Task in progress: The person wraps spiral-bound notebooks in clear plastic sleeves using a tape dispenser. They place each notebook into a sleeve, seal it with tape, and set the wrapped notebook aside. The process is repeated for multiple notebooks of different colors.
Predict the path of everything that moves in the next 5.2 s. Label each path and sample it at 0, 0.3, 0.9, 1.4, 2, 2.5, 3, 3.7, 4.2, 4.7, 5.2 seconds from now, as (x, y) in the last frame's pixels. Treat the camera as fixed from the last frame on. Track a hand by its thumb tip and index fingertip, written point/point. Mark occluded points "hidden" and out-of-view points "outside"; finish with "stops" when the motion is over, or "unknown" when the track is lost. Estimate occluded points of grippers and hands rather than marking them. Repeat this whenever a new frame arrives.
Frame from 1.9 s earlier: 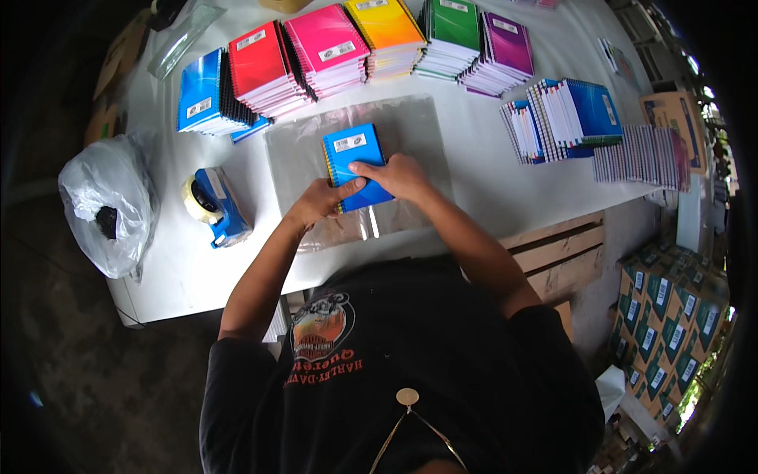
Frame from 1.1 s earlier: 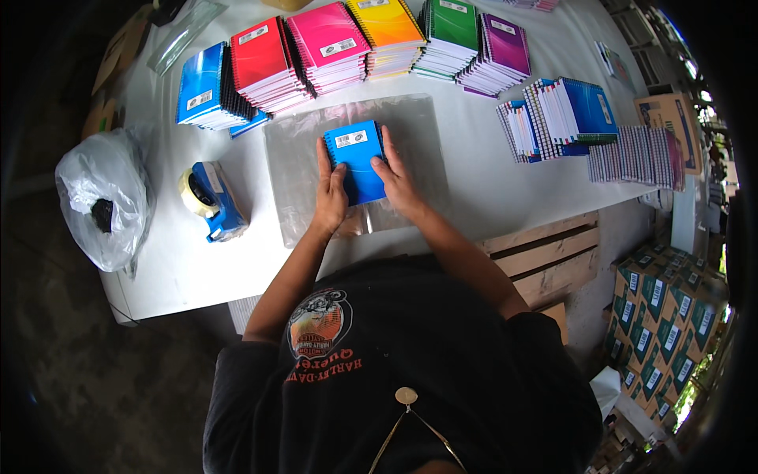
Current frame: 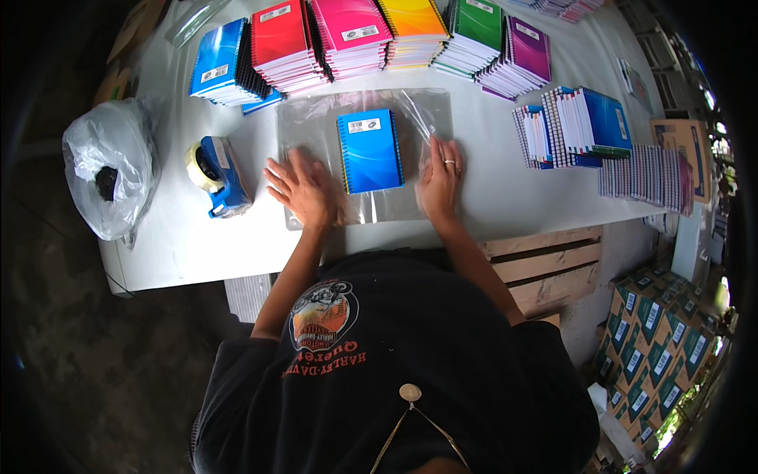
stack of spiral notebooks with blue top cover: (370, 152) (370, 152) (370, 152) (369, 152) (370, 155) (373, 153) (376, 153) (373, 154) (368, 153) (368, 136) (366, 139)
clear plastic wrapping sheet: (367, 156) (368, 156) (372, 156) (370, 154) (369, 160) (372, 161) (372, 158) (371, 159) (369, 156) (368, 138) (369, 141)
left hand: (317, 165)/(286, 155) (323, 166)/(308, 148) (325, 164)/(322, 174) (375, 167)/(370, 163) (335, 134)/(352, 116) (383, 238)/(395, 215) (216, 193)/(225, 192) (275, 160)/(284, 167) (349, 147)/(326, 122) (354, 153)/(341, 126) (369, 174)/(311, 113)
right hand: (430, 161)/(434, 136) (430, 162)/(434, 137) (430, 148)/(435, 157) (380, 153)/(387, 161) (363, 159)/(370, 156) (365, 165)/(378, 168) (387, 173)/(380, 170) (381, 173)/(361, 119) (369, 150)/(402, 95) (376, 127)/(396, 94) (354, 172)/(370, 128)

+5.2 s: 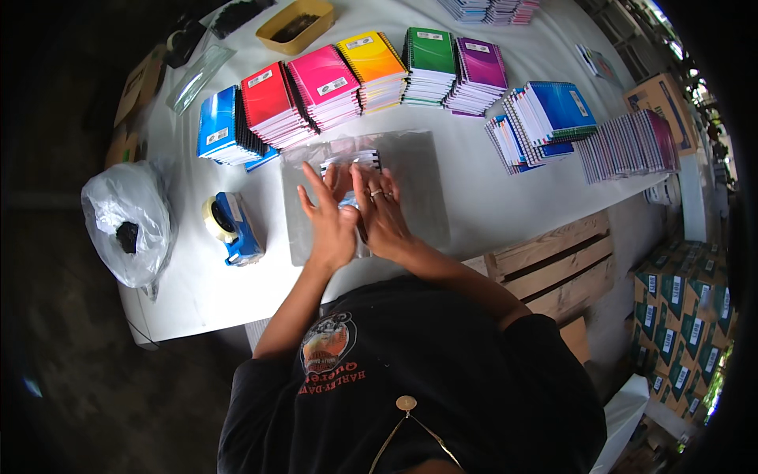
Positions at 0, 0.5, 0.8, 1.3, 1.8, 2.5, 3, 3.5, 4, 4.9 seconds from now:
left hand: (356, 205)/(302, 162) (350, 177)/(353, 169) (336, 207)/(339, 194) (230, 246)/(241, 250) (255, 226)/(270, 233) (356, 214)/(352, 229) (336, 198)/(319, 168) (284, 172)/(276, 155) (359, 195)/(329, 158) (388, 205)/(350, 157)
right hand: (348, 209)/(354, 168) (362, 193)/(361, 167) (361, 193)/(362, 167) (364, 191)/(364, 169) (362, 194)/(362, 172) (354, 190)/(332, 155) (368, 197)/(362, 148) (413, 180)/(409, 111) (357, 194)/(371, 142) (367, 180)/(384, 145)

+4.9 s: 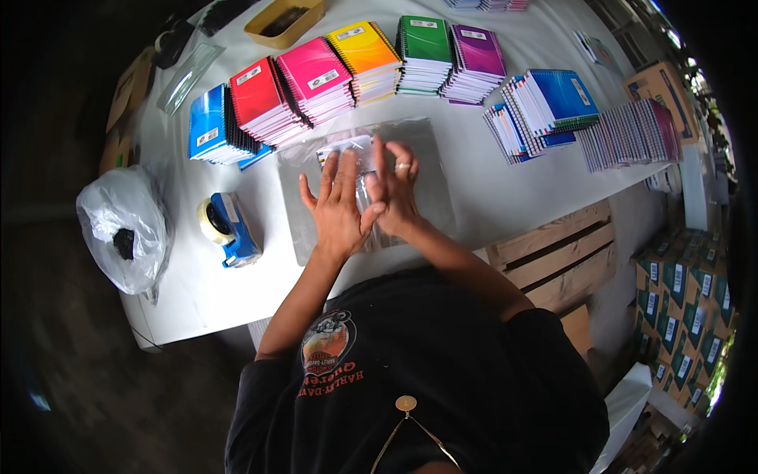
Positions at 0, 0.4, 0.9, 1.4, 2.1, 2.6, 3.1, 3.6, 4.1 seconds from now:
left hand: (385, 201)/(345, 152) (323, 154)/(302, 121) (341, 152)/(343, 141) (344, 176)/(354, 159) (211, 253)/(222, 254) (248, 276)/(252, 270) (210, 280)/(212, 283) (173, 277)/(178, 269) (351, 183)/(361, 207)
right hand: (363, 175)/(380, 138) (346, 194)/(339, 167) (344, 191)/(339, 170) (352, 177)/(360, 136) (361, 182)/(358, 172) (363, 176)/(362, 167) (359, 183)/(357, 172) (357, 185)/(355, 174) (360, 185)/(353, 165)

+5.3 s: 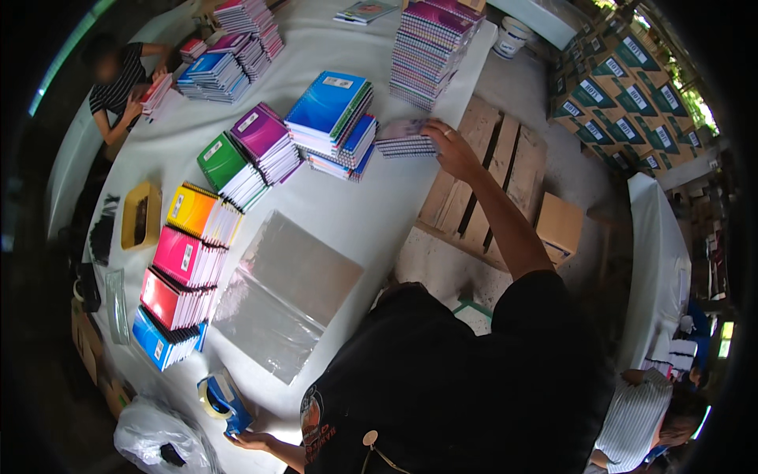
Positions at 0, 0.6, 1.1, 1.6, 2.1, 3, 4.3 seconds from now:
stack of spiral notebooks with blue top cover: (405, 137) (400, 108) stops
clear plastic wrapping sheet: (405, 137) (400, 108) stops
stack of spiral notebooks with blue top cover: (329, 108) (329, 108) (330, 113) (304, 139) (284, 309) (277, 300) (283, 298)
left hand: (232, 434)/(223, 432) (251, 404)/(251, 427) (300, 219)/(275, 208) (304, 286)/(266, 291) (312, 316)/(269, 307) (286, 308)/(295, 316) (269, 341)/(249, 352)
right hand: (433, 157)/(419, 132) (407, 132)/(405, 108) (355, 85)/(351, 103) (328, 105)/(314, 85) (298, 321)/(264, 280) (274, 308)/(305, 293) (305, 254)/(296, 235)

